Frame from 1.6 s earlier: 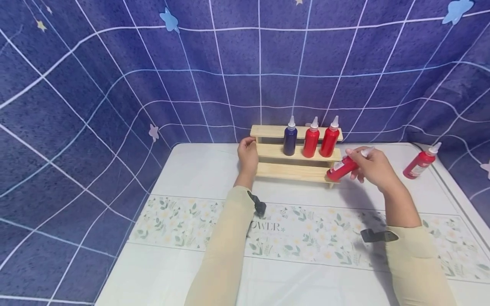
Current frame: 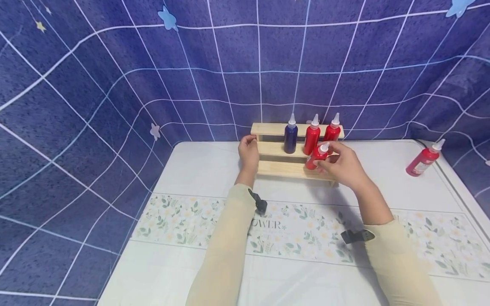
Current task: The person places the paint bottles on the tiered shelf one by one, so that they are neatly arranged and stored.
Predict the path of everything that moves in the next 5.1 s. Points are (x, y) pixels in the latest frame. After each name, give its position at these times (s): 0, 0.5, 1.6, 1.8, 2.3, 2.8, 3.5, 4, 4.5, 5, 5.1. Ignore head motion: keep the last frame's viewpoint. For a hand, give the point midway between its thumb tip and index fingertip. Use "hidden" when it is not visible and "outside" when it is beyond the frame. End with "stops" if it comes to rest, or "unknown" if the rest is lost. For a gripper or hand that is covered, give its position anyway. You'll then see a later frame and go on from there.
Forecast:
red paint bottle: (317, 157) (301, 157) (282, 151) (279, 150) (273, 145) (270, 138) (265, 135) stops
right hand: (312, 156) (296, 156) (275, 151) (272, 150) (267, 144) (266, 141) (262, 142) stops

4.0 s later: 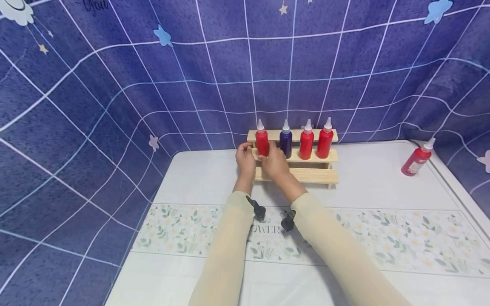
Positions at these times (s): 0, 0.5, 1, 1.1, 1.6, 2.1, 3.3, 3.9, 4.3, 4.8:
right hand: (258, 149) (258, 150) (258, 150) (258, 149) (259, 151) (259, 152) (262, 161) (260, 166) (262, 168) (272, 165)

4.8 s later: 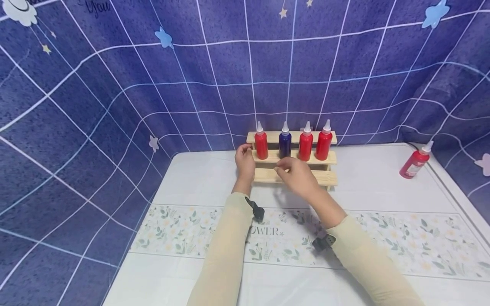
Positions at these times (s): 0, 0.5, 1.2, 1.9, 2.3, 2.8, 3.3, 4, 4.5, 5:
right hand: (271, 167) (280, 166) (297, 162) (309, 160) (311, 160) (322, 158) (335, 151) (362, 146) (387, 143) (423, 152)

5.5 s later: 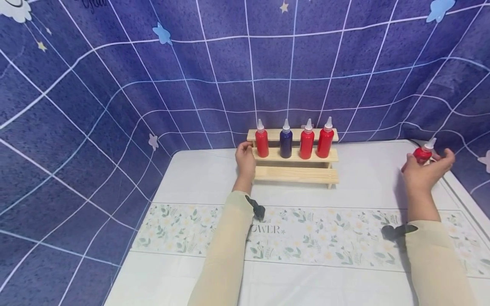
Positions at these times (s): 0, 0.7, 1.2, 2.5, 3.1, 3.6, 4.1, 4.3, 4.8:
red paint bottle: (420, 157) (417, 160) (402, 152) (373, 151) (351, 152) (334, 158) (328, 161) stops
right hand: (425, 150) (430, 151) (412, 141) (373, 140) (353, 146) (337, 153) (328, 156) (325, 156) (321, 156)

